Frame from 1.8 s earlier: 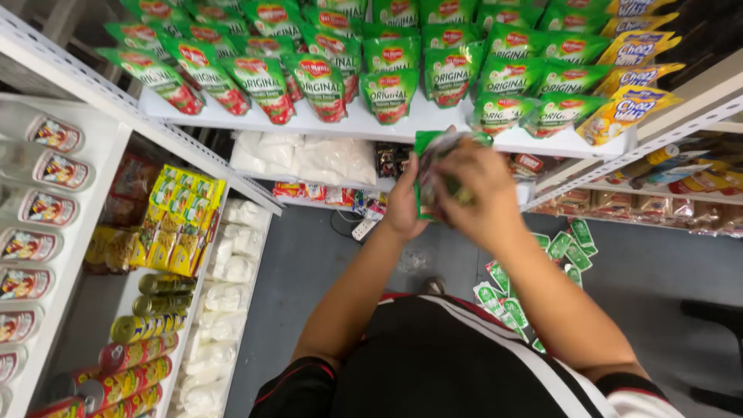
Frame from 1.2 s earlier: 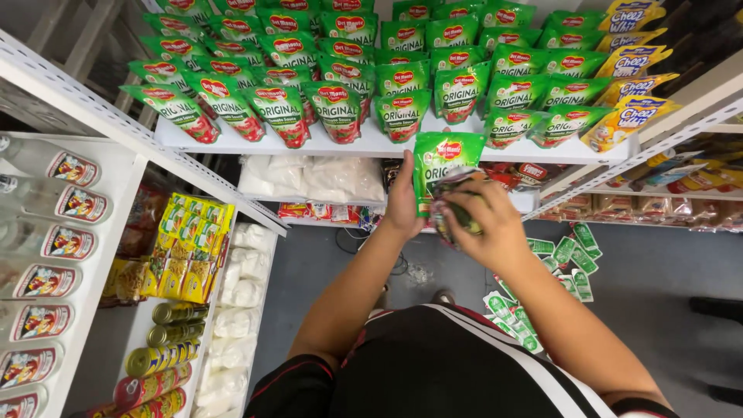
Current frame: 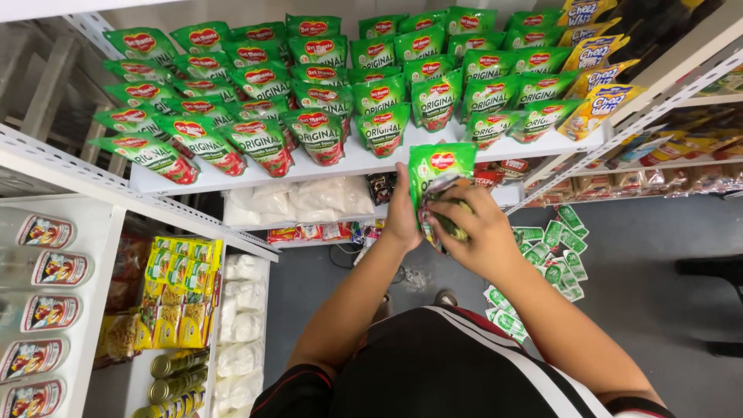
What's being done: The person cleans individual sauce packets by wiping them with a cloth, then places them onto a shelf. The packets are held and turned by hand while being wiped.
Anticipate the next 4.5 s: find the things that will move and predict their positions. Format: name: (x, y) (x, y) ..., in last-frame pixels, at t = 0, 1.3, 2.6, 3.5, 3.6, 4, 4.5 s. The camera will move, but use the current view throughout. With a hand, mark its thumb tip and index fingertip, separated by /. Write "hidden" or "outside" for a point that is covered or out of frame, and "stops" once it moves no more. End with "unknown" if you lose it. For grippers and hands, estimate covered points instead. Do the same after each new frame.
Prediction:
multicolored patterned cloth: (443, 212) (479, 197) (442, 202) (441, 205) (438, 223) stops
green Del Monte tomato sauce pouch: (440, 186) (446, 215) (441, 196) (436, 201) (425, 195) (437, 193) (435, 193)
left hand: (395, 163)/(446, 157) (421, 172)/(452, 173) (411, 172)/(450, 152) (407, 177)/(444, 157) (389, 168)/(427, 145) (401, 170)/(440, 145) (399, 172)/(439, 146)
right hand: (432, 223)/(432, 207) (477, 171)/(480, 160) (430, 205)/(434, 190) (428, 211)/(431, 195) (425, 237)/(426, 222) (429, 231)/(429, 217) (426, 226)/(427, 210)

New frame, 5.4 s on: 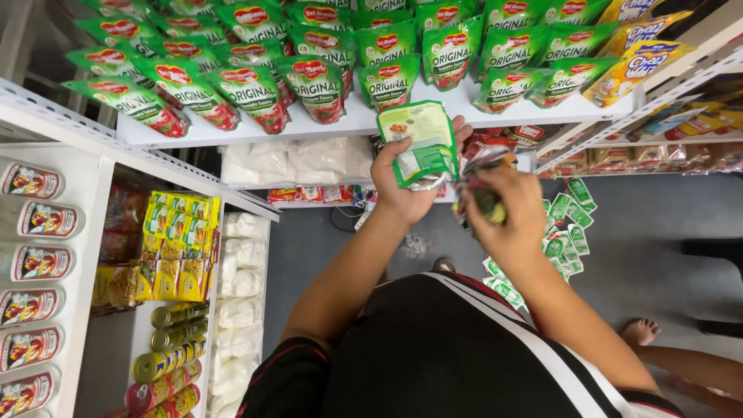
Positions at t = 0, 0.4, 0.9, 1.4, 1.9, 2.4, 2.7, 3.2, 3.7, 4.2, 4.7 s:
multicolored patterned cloth: (484, 192) (461, 201) (460, 225) (460, 223) (459, 212) (471, 189) (462, 194) (465, 204) (472, 216) (508, 178) (497, 169)
green Del Monte tomato sauce pouch: (418, 144) (418, 153) (410, 157) (412, 147) (411, 136) (417, 136) (416, 134) (422, 135) (438, 133) (488, 163) (484, 172)
left hand: (405, 140)/(442, 114) (412, 156)/(452, 125) (410, 168)/(422, 119) (412, 162)/(413, 101) (412, 155)/(415, 89) (416, 145)/(423, 97) (412, 138)/(420, 95) (419, 136)/(437, 100) (435, 133)/(462, 101) (476, 153)/(504, 144) (462, 147)/(495, 146)
right hand: (466, 194)/(483, 176) (442, 202)/(453, 190) (439, 212)/(445, 193) (440, 211)/(443, 191) (443, 195)/(450, 175) (456, 178)/(463, 156) (451, 191)/(447, 169) (455, 194)/(452, 173) (463, 198)/(465, 176) (500, 165)/(514, 139) (480, 159)/(490, 146)

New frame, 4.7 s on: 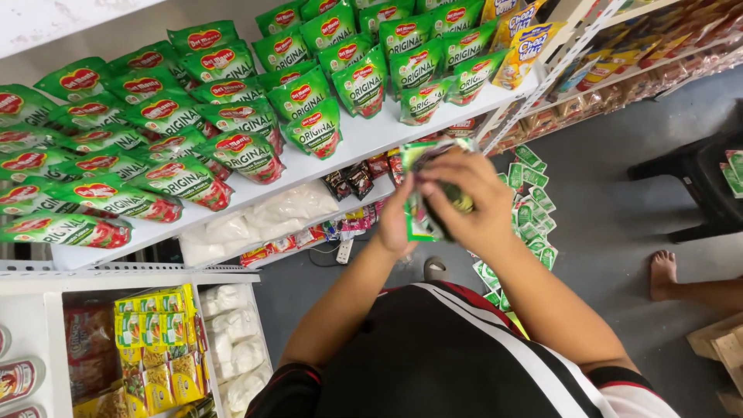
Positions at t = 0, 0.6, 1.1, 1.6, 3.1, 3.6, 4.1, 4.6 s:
multicolored patterned cloth: (443, 193) (450, 200) (451, 189) (443, 191) (445, 200) (459, 192) (468, 212) (454, 202)
green Del Monte tomato sauce pouch: (434, 188) (417, 184) (414, 190) (413, 198) (387, 192) (385, 195) (426, 206) (404, 199)
left hand: (406, 173)/(437, 161) (384, 166)/(428, 153) (377, 171)/(413, 146) (384, 182)/(414, 175) (341, 174)/(381, 138) (335, 182)/(376, 145) (419, 184)/(405, 152) (368, 183)/(390, 167)
right hand: (425, 188)/(429, 174) (435, 197)/(436, 187) (441, 180)/(444, 170) (429, 174)/(434, 163) (439, 182)/(440, 172) (475, 147)/(440, 161) (458, 167)/(431, 165) (441, 162)/(421, 157)

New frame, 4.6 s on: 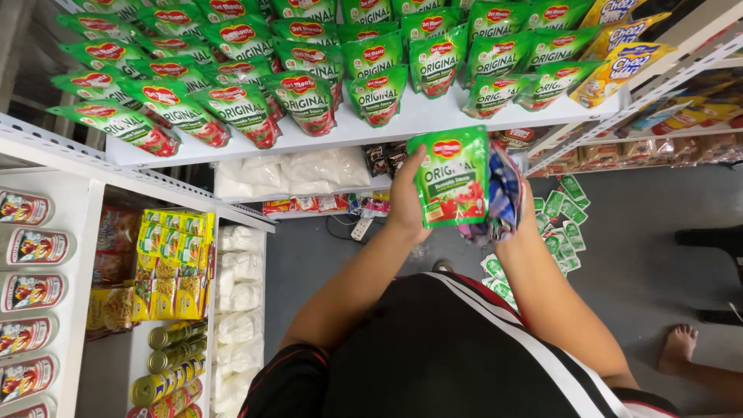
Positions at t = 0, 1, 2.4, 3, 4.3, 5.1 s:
multicolored patterned cloth: (499, 195) (460, 179) (484, 92) (481, 77) hidden hidden
green Del Monte tomato sauce pouch: (452, 176) (439, 153) (436, 90) (438, 89) (431, 88) (431, 88)
left hand: (422, 150)/(447, 141) (400, 128)/(445, 118) (426, 91)/(425, 86) (423, 90)/(421, 86) unknown
right hand: (499, 151)/(479, 141) (450, 175)/(458, 163) (475, 77)/(476, 75) (473, 78)/(476, 75) unknown

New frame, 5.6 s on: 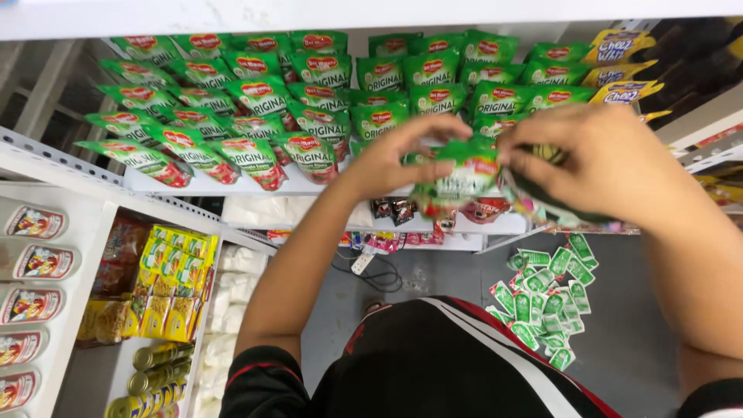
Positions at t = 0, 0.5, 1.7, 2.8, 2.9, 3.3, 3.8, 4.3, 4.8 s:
multicolored patterned cloth: (539, 183) (514, 205) (419, 254) (431, 265) (425, 290) (428, 278) (447, 269) (463, 256) (462, 251)
green Del Monte tomato sauce pouch: (460, 178) (449, 220) (421, 227) (441, 239) (426, 242) (431, 232) (425, 241) (430, 245) (431, 256)
left hand: (451, 168)/(458, 136) (434, 196)/(461, 181) (383, 204)/(431, 197) (416, 216)/(450, 216) (406, 208)/(442, 218) (406, 201)/(439, 211) (399, 208)/(439, 205) (399, 214)/(437, 208) (409, 216)/(449, 216)
right hand: (511, 153)/(508, 144) (480, 195)/(482, 174) (408, 273)/(411, 234) (428, 267)/(428, 249) (426, 286)/(423, 269) (429, 281)/(425, 263) (439, 268)/(437, 253) (451, 257)/(450, 240) (454, 261)/(447, 238)

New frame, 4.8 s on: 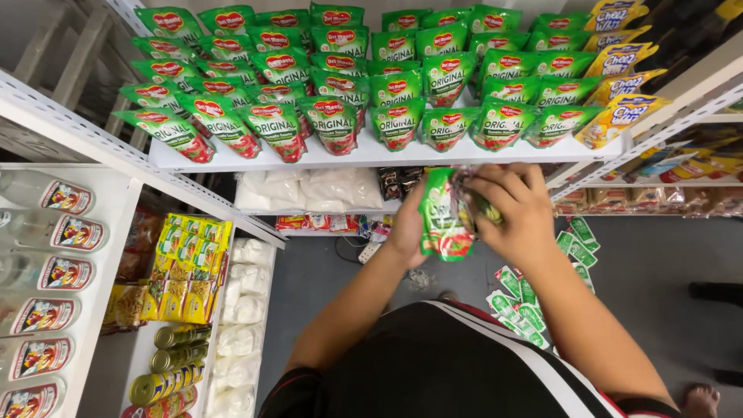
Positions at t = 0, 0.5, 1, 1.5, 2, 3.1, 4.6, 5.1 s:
multicolored patterned cloth: (477, 202) (464, 200) (446, 222) (438, 240) (441, 252) (490, 231) (472, 201) (472, 208)
green Del Monte tomato sauce pouch: (446, 214) (444, 213) (444, 224) (441, 210) (437, 211) (446, 189) (436, 211) (433, 218)
left hand: (422, 177)/(462, 174) (415, 174)/(453, 169) (418, 188)/(450, 180) (404, 179)/(450, 172) (394, 176)/(448, 172) (434, 167)/(430, 156) (407, 195)/(441, 173) (405, 194)/(442, 179)
right hand: (470, 214)/(463, 189) (461, 213)/(454, 188) (449, 232)/(438, 203) (441, 249)/(433, 226) (441, 258)/(431, 238) (499, 197)/(485, 186) (454, 199)/(459, 183) (458, 205)/(461, 190)

